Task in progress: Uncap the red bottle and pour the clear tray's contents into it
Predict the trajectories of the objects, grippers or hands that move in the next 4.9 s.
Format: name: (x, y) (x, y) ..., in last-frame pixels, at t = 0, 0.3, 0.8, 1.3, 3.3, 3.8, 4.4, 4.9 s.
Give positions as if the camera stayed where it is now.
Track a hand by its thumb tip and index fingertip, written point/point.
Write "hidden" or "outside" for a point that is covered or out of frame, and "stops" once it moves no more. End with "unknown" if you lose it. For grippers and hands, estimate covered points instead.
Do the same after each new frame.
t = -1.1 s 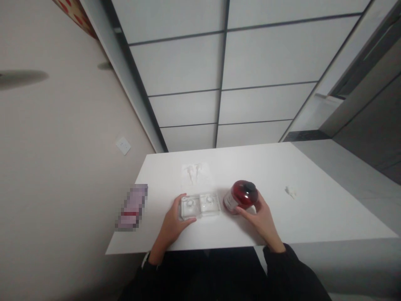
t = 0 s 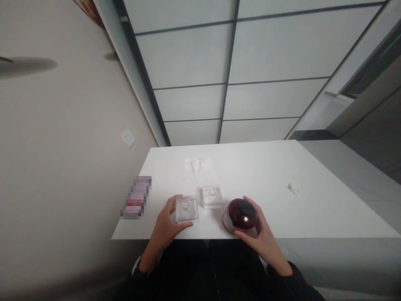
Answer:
black bottle cap: (246, 208) (244, 210) (245, 210) (242, 208) hidden hidden (243, 205) (256, 209)
clear square container: (186, 210) (187, 210) (188, 203) stops
left hand: (190, 221)/(182, 198) (191, 221)/(182, 197) (191, 213)/(182, 193) (190, 212)/(183, 193) (186, 213)/(181, 193) unknown
right hand: (235, 227)/(244, 199) (234, 228)/(241, 200) (235, 219)/(241, 195) (237, 207)/(240, 205) unknown

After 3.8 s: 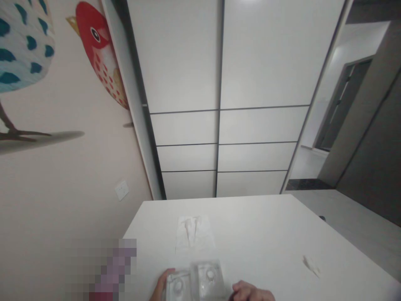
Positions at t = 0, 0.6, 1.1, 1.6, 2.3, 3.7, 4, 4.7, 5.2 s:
black bottle cap: hidden outside outside outside outside (241, 253) stops

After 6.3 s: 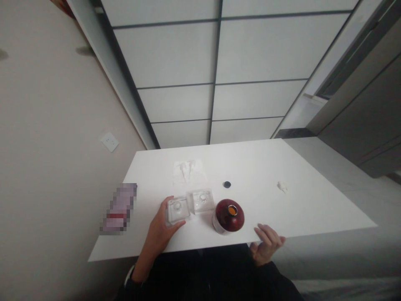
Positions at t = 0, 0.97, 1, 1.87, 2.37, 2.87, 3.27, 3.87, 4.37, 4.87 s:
red bottle: (228, 217) (228, 217) (228, 217) (228, 217) (228, 217) (228, 217) (228, 217) (228, 217) (228, 223) (219, 225)

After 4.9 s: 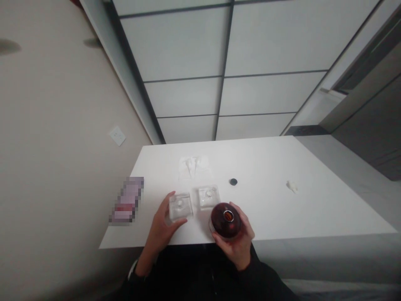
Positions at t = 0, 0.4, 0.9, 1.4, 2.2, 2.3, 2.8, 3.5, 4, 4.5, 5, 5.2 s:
clear square container: (180, 207) (182, 218) (190, 221) (193, 218) (197, 218) (197, 218) (198, 217) stops
left hand: (184, 217)/(173, 193) (184, 231)/(172, 197) (191, 235)/(187, 197) (196, 233)/(198, 193) (193, 233)/(209, 192) (193, 233)/(209, 192) (194, 231)/(213, 194) (194, 231)/(214, 194) (189, 234)/(213, 194) (191, 233)/(214, 196) stops
right hand: (214, 229)/(233, 209) (213, 236)/(229, 211) (213, 236)/(228, 210) stops

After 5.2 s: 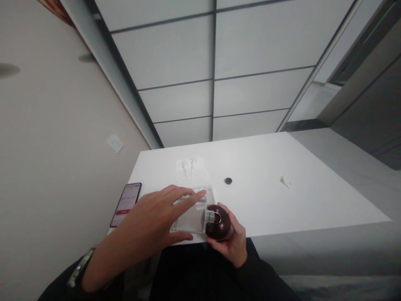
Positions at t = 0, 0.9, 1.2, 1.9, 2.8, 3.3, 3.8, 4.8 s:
left hand: (185, 232)/(203, 195) (186, 234)/(203, 196) (189, 230)/(204, 195) (187, 231)/(204, 195) (188, 231)/(203, 203) stops

